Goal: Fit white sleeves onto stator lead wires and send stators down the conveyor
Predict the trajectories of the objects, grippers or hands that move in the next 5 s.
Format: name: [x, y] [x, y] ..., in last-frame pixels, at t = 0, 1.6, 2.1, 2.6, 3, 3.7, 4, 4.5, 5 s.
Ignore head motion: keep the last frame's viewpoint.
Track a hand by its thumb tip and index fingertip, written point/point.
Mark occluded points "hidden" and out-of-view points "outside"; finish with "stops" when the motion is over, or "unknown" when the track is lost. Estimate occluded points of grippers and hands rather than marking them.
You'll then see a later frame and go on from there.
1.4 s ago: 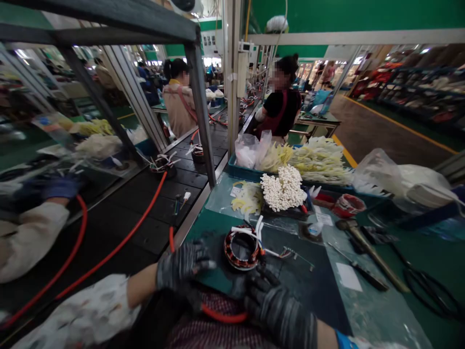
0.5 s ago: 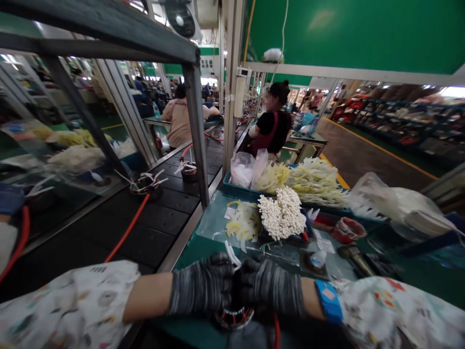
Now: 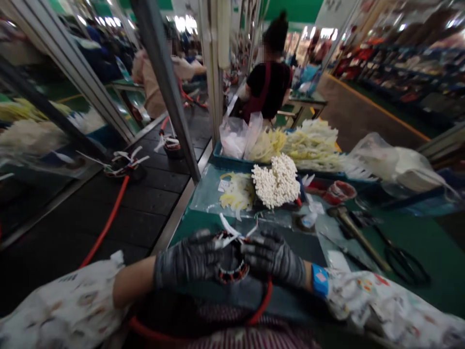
ring stator with red cable: [232, 260] [230, 266] [226, 255] [230, 255] [232, 254] [232, 256] [231, 255] [228, 256] [239, 278]

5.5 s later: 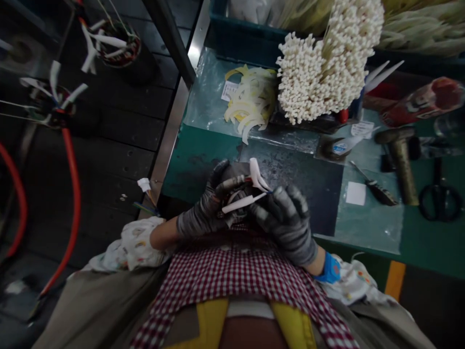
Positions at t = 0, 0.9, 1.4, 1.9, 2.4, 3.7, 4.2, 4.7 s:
ring stator with red cable: [237, 199] [254, 195] [262, 189] [236, 160] [233, 161] [239, 161] [235, 166] [236, 163]
thin white sleeve: hidden hidden hidden hidden hidden [253, 194] [244, 166] [244, 173]
left hand: [240, 211]/[243, 180] [255, 208]/[250, 179] [258, 201]/[262, 171] [228, 166]/[227, 133] [221, 188]/[236, 178] [241, 183]/[240, 178] [240, 182]/[243, 180] [241, 183]/[246, 177]
right hand: [257, 210]/[244, 207] [264, 204]/[265, 178] [265, 197]/[256, 184] [245, 167]/[239, 156] [311, 140]/[312, 132] [262, 218]/[265, 223] [243, 174]/[240, 169] [239, 175]/[237, 174]

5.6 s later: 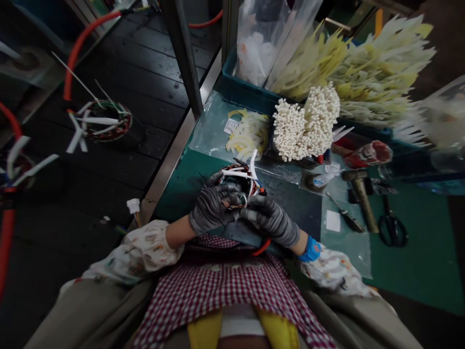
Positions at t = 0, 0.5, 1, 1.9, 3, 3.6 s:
thin white sleeve: [242, 209] [242, 197] [250, 191] [262, 182] [264, 182] hidden
right hand: [243, 213]/[240, 207] [246, 179]/[240, 177] [236, 184]/[235, 170] [278, 148]/[280, 144] unknown

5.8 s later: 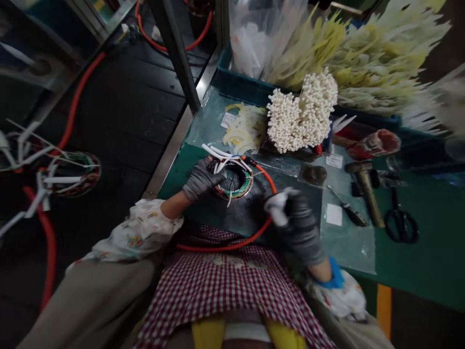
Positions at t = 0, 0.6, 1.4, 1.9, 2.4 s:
ring stator with red cable: hidden [239, 207] [250, 207] [266, 197] [271, 194]
thin white sleeve: hidden [237, 242] [246, 240] [261, 234] [266, 228]
small white and blue glue bottle: hidden [250, 231] [262, 228] [278, 219] [282, 206]

